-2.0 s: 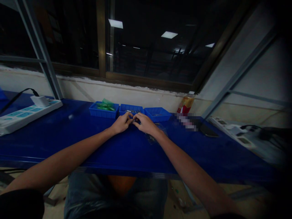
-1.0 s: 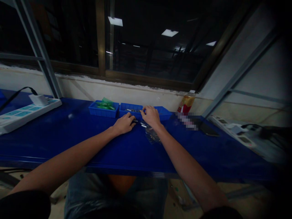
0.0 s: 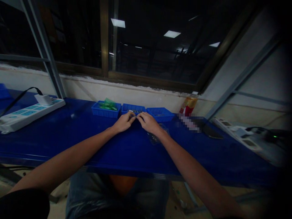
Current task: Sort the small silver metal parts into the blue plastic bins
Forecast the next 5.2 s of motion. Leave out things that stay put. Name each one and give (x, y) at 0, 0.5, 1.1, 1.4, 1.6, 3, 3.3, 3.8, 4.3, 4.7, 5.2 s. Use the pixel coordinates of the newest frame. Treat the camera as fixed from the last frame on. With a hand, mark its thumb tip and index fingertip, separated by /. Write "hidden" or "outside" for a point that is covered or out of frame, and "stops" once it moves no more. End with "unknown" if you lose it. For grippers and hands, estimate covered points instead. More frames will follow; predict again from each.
small clear bag with metal part: hidden hidden (144, 127) (135, 117) (136, 116) (139, 111) (147, 106) hidden hidden hidden hidden
small clear bag with metal part: hidden hidden hidden hidden hidden hidden hidden (136, 116) (139, 119) (139, 109) (159, 102)
left hand: (135, 117)/(136, 117) (135, 114)/(136, 121) (142, 128)/(142, 127) (134, 113)/(134, 114) (134, 113)/(135, 114) (137, 111)/(136, 117) (142, 127)/(146, 120) (134, 112)/(137, 111) (135, 116)/(142, 111) (135, 109)/(135, 114) (144, 125)/(145, 122)
right hand: (138, 117)/(137, 119) (138, 118)/(137, 117) (144, 112)/(144, 109) (137, 120)/(135, 116) (137, 118)/(136, 117) (142, 110)/(140, 111) (145, 107)/(146, 104) (141, 120)/(137, 113) (139, 113)/(140, 119) (140, 115)/(139, 107) (160, 105)/(158, 104)

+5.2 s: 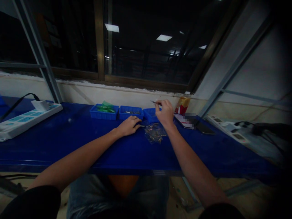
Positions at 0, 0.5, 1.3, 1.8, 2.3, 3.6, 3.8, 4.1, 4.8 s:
small clear bag with metal part: (142, 126) (136, 117) (135, 115) (136, 115) (146, 106) hidden hidden hidden hidden
left hand: (141, 125)/(143, 123) (135, 118)/(135, 115) (134, 112)/(133, 117) (135, 114)/(136, 115) (145, 126)/(144, 125) (131, 116)/(136, 110) (134, 116)/(137, 114) (133, 113)/(132, 109) (134, 115)/(136, 114)
right hand: (155, 106)/(154, 104) (136, 121)/(134, 116) (136, 118)/(135, 114) (138, 114)/(137, 116) (146, 107)/(145, 108) (137, 113)/(138, 112) (137, 113)/(138, 114) (139, 117)/(135, 112) (139, 112)/(139, 112)

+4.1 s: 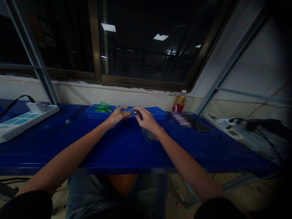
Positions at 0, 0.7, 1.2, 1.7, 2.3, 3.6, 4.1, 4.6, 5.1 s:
small clear bag with metal part: (133, 113) (135, 114) (132, 114) (155, 99) hidden hidden hidden hidden hidden
small clear bag with metal part: hidden hidden hidden hidden (137, 126) (133, 115) (144, 111) (153, 118) hidden
left hand: (130, 113)/(129, 109) (132, 114)/(133, 113) (130, 109)/(130, 118) (151, 144)/(153, 136) (136, 130)/(135, 126) (130, 118)/(133, 113) (139, 113)/(139, 114) (139, 129)/(140, 130) (136, 120)/(139, 123)
right hand: (136, 116)/(132, 111) (136, 111)/(136, 111) (135, 114)/(133, 114) (158, 100)/(158, 100) (138, 124)/(137, 121) (134, 113)/(136, 113) (151, 109)/(149, 106) (150, 119)/(148, 113) (143, 124)/(140, 123)

